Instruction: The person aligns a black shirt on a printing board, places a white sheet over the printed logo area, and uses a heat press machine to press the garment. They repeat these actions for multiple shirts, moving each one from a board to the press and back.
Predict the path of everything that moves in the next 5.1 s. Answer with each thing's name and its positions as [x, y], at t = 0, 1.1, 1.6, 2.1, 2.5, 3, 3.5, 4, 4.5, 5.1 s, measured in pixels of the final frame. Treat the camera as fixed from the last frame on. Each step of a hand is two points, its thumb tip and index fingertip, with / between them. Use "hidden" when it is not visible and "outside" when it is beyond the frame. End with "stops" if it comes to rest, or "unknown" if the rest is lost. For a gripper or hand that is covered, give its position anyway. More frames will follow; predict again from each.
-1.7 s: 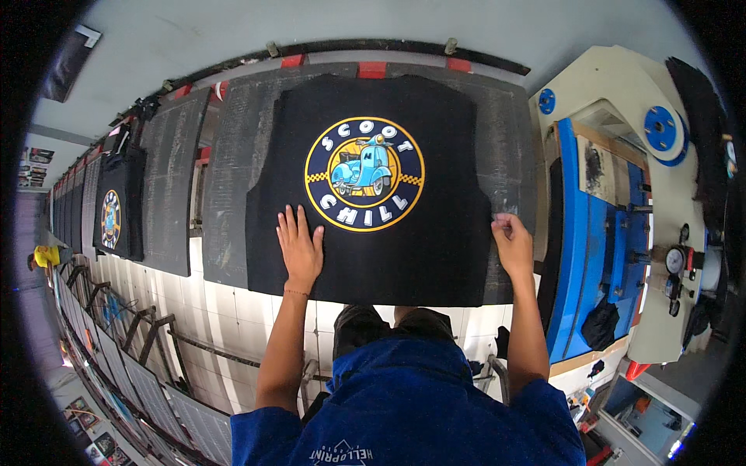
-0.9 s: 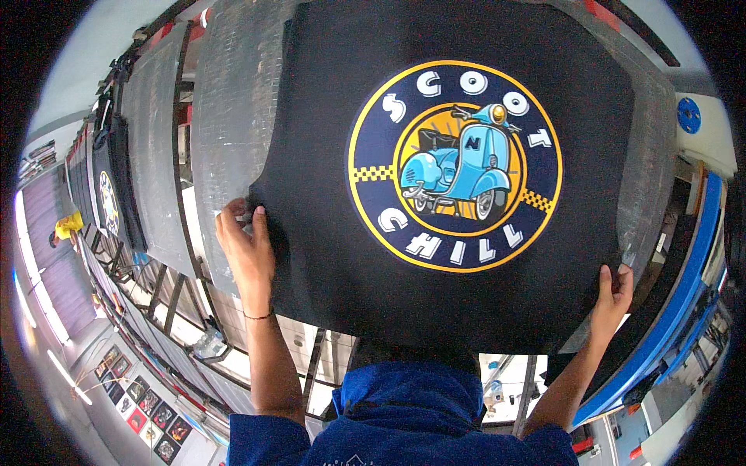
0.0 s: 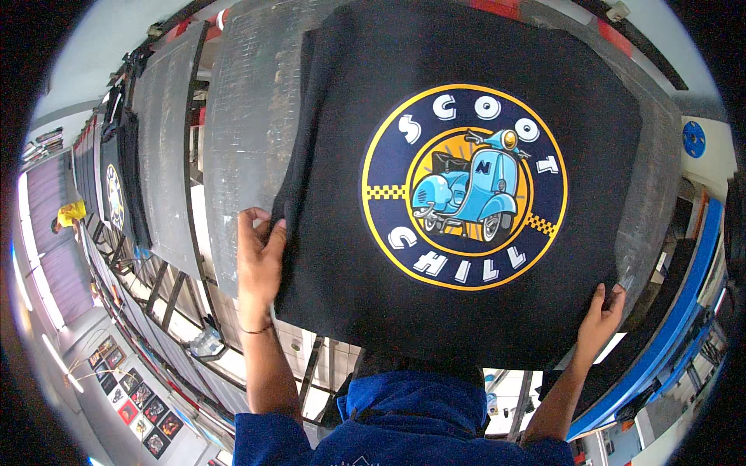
left hand: [280, 223]/[271, 217] [292, 226]/[266, 195] [432, 176]/[412, 116] [459, 193]/[459, 135] [438, 285]/[426, 233] [447, 203]/[434, 144] [499, 170]/[509, 113] [492, 330]/[517, 282] [470, 259]/[478, 200] [290, 198]/[266, 165]
right hand: [603, 286]/[609, 287] [613, 289]/[625, 284] [583, 289]/[595, 280] [577, 292]/[588, 283] [576, 291]/[588, 282] [575, 291]/[588, 281] stops

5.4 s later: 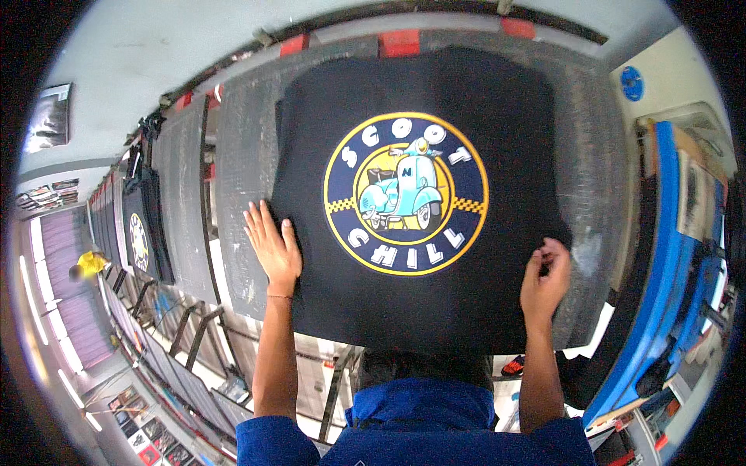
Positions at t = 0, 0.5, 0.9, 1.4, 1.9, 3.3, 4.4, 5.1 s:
white sheet: hidden hidden hidden hidden hidden hidden [671, 264] [656, 249]
blue and cream heat press head with red handle: [705, 268] [705, 268] [705, 268] [705, 268] [705, 268] [703, 252] hidden hidden
left hand: [285, 221]/[261, 202] [352, 187]/[329, 156] [315, 104]/[303, 96] [307, 86]/[295, 75] [500, 126]/[500, 86] [516, 370]/[519, 358] [650, 211]/[649, 193] [634, 144]/[628, 125]
right hand: [538, 254]/[547, 243] [538, 322]/[537, 317] [484, 395]/[481, 393] [453, 396]/[452, 393] [427, 404]/[425, 402] unknown

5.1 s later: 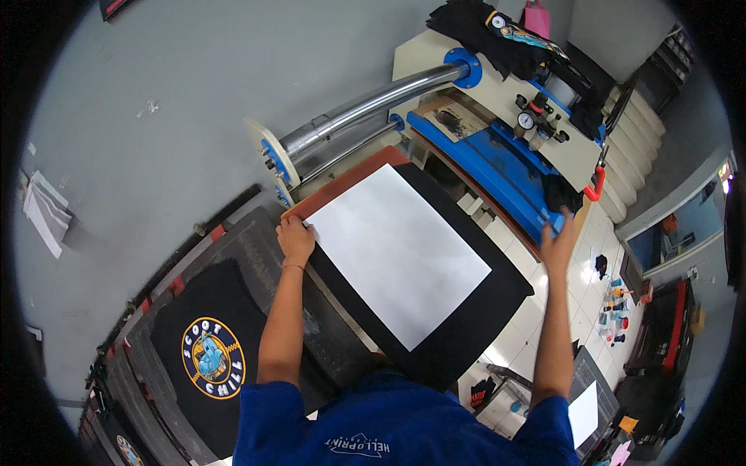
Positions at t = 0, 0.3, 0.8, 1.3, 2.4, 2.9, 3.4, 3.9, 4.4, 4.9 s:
black shirt with scooter logo: [414, 274] [414, 274] [414, 274] [414, 274] [414, 274] [414, 274] [424, 280] [416, 325] [378, 370] outside
white sheet: [399, 254] [400, 252] [401, 254] [420, 254] [542, 441] outside [552, 465] [561, 438] stops
left hand: [309, 228]/[298, 222] [309, 226]/[298, 219] [310, 222]/[303, 216] [411, 296]/[412, 287] [415, 348]/[414, 323] [391, 370]/[376, 354] [404, 395]/[406, 390] [399, 435]/[405, 429] outside outside
right hand: [547, 226]/[564, 209] [472, 285]/[482, 267] [456, 314]/[466, 299] [417, 271]/[413, 274] outside outside outside [506, 423]/[496, 418] [455, 373]/[437, 361] outside/[468, 448]

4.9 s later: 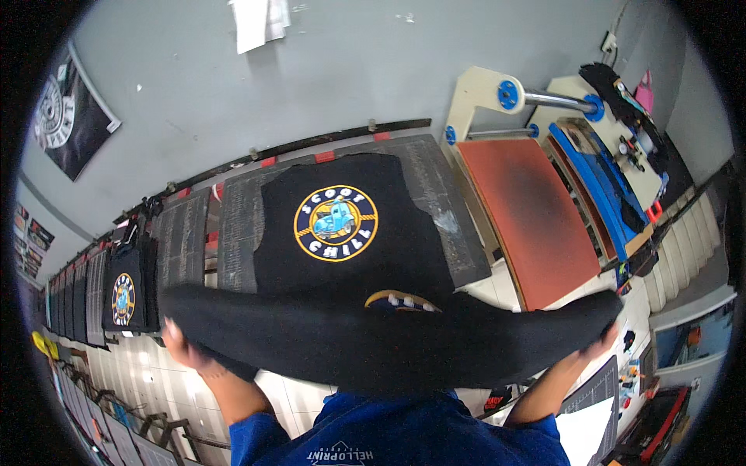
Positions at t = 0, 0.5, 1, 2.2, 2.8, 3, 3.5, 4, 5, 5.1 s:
black shirt with scooter logo: [390, 332] [314, 197] [320, 239] [337, 234] [328, 218] [344, 236] [330, 212] [327, 207] [432, 229] [432, 229]
left hand: [183, 325]/[186, 298] [145, 156]/[154, 151] [230, 328]/[237, 320] [267, 287]/[258, 286] [272, 280]/[265, 277] [247, 244]/[240, 242] [271, 201]/[261, 198] [266, 198]/[262, 197] [371, 168]/[367, 159] [429, 207]/[428, 197]
right hand: [606, 321]/[597, 291] [477, 63]/[466, 66] [477, 252]/[472, 241] [441, 266]/[452, 259] [434, 248]/[440, 244] [436, 253]/[441, 247] [442, 276]/[449, 275] [454, 274]/[463, 274] [513, 409]/[516, 412] [512, 447]/[513, 450]

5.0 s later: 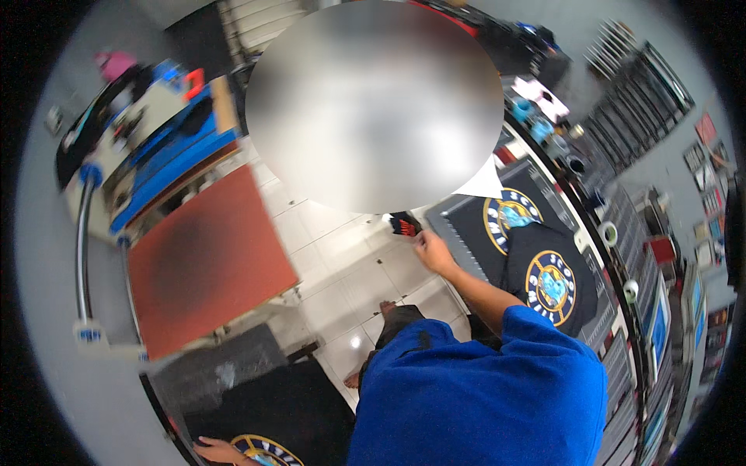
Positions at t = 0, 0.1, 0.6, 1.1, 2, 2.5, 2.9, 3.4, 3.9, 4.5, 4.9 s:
black shirt with scooter logo: [545, 287] [545, 287] [545, 287] [548, 295] [286, 129] [82, 200] [186, 249] [221, 266] [238, 265] [219, 251] [219, 251]
left hand: [203, 435]/[196, 437] [217, 391]/[209, 390] [473, 280]/[470, 279] [511, 312]/[512, 307] [131, 405]/[102, 387] unknown
right hand: [420, 247]/[423, 242] [465, 233]/[469, 229] [565, 312]/[571, 315] [551, 372]/[549, 372] [437, 25]/[418, 13] [135, 59]/[128, 70] [225, 146]/[216, 144] [268, 156]/[266, 158] [283, 153]/[284, 155] [185, 257]/[169, 259] [166, 252]/[153, 249]

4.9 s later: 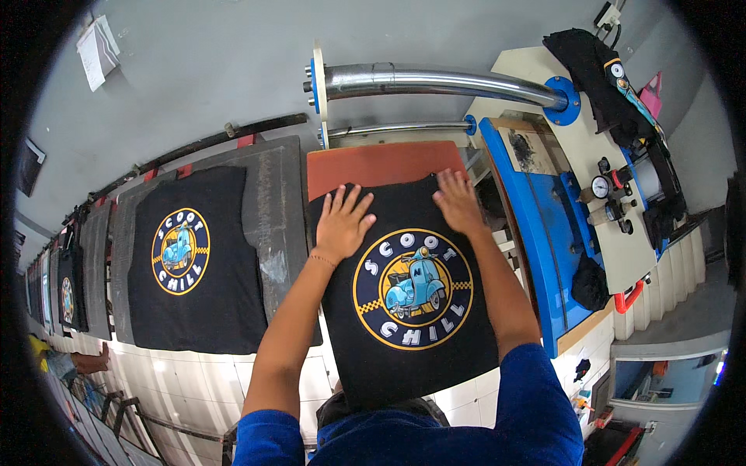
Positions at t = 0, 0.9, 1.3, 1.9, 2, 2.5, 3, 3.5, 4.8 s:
blue and cream heat press head with red handle: [604, 207] [603, 212] [597, 219] [485, 262] [448, 269] [422, 259] [431, 246] [468, 140] [468, 140]
left hand: [371, 219]/[366, 197] [338, 383]/[318, 365] [426, 408]/[418, 379] [495, 427]/[497, 374] [473, 440]/[469, 388] outside/[422, 427] [283, 431]/[282, 415] [300, 414]/[300, 396] [146, 319]/[135, 315]
right hand: [434, 198]/[442, 175] [609, 291]/[621, 283] [590, 307]/[604, 300] [573, 355]/[608, 330] [563, 366]/[596, 339] [554, 370]/[585, 339] [559, 366]/[584, 339] [562, 361]/[582, 336] [204, 296]/[207, 276]

